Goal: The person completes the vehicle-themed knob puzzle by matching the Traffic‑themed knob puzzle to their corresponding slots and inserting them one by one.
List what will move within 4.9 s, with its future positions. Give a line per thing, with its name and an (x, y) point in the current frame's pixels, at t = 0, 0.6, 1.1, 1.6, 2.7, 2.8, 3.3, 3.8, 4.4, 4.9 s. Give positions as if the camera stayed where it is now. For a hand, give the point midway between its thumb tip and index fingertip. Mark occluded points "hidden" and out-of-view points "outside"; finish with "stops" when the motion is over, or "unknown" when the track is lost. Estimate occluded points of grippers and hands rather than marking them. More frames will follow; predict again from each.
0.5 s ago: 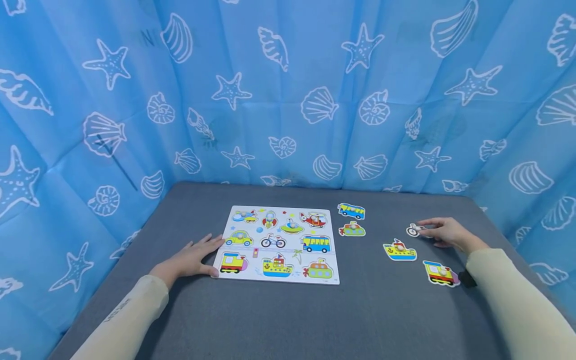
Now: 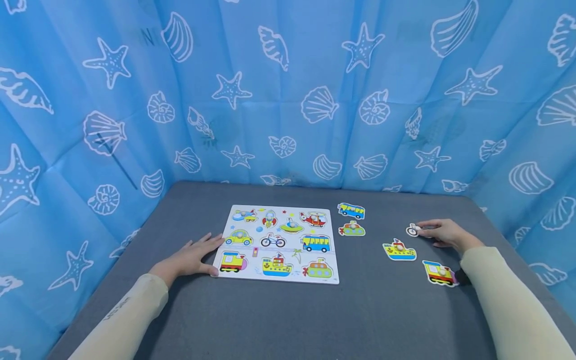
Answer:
bicycle puzzle piece: (419, 231) (418, 231) (415, 229) (408, 231) (376, 234) (371, 234) (351, 233) (335, 234) (317, 235) (306, 236)
right hand: (423, 227) (421, 230) (418, 228) (411, 231) (377, 234) (373, 234) (354, 234) (337, 233) (320, 236) (309, 236)

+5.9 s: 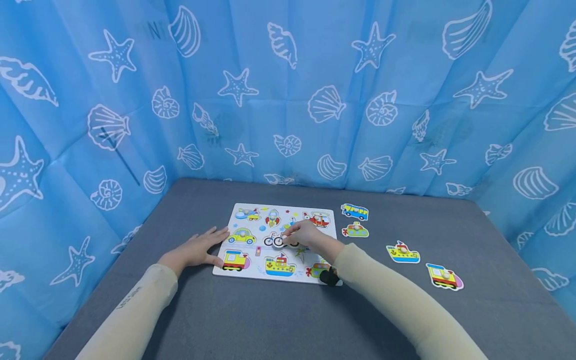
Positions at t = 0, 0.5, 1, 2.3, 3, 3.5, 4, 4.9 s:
right hand: (288, 240) (280, 238) (279, 239) (326, 229) (341, 220) (351, 215) (360, 210) (360, 211)

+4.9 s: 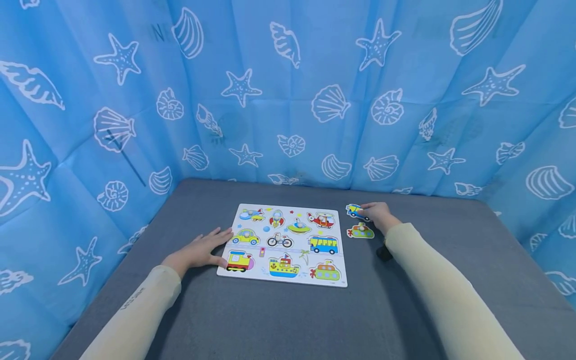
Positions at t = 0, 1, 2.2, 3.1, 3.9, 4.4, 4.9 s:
blue bus puzzle piece: (358, 212) (361, 215) (358, 221) (348, 232) (334, 241) (328, 243) (322, 245)
right hand: (365, 211) (369, 214) (364, 219) (354, 231) (340, 240) (334, 242) (328, 244)

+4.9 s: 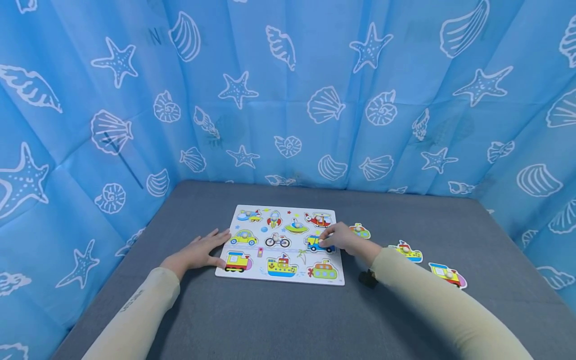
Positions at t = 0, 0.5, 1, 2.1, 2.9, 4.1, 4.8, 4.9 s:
right hand: (325, 243) (325, 242) (348, 233) (415, 235) (444, 258) (452, 276) stops

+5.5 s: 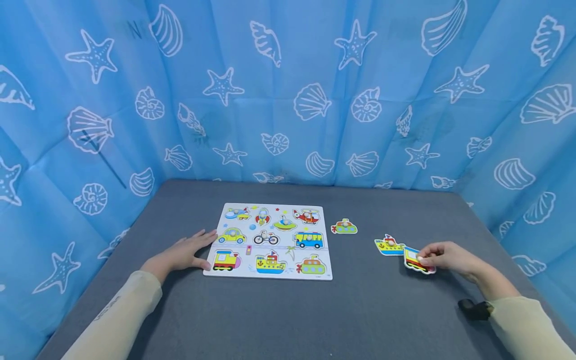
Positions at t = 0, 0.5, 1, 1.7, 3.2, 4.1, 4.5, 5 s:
train puzzle piece: (419, 260) (406, 256) (388, 253) (361, 251) (312, 245) (281, 250) (269, 255) (254, 260)
right hand: (424, 261) (410, 258) (393, 255) (366, 253) (317, 247) (285, 251) (273, 254) (258, 258)

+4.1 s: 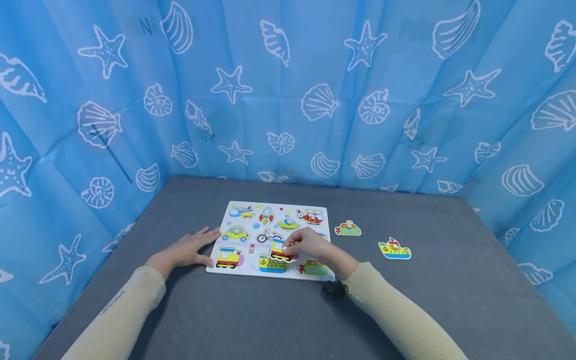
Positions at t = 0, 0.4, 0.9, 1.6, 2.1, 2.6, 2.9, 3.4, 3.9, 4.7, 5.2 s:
train puzzle piece: (284, 250) (272, 255) (256, 259) (238, 260) (230, 258) stops
right hand: (289, 251) (276, 254) (261, 257) (244, 261) (235, 259) (232, 257) (246, 251) (276, 247) (304, 246) (337, 248) (360, 247)

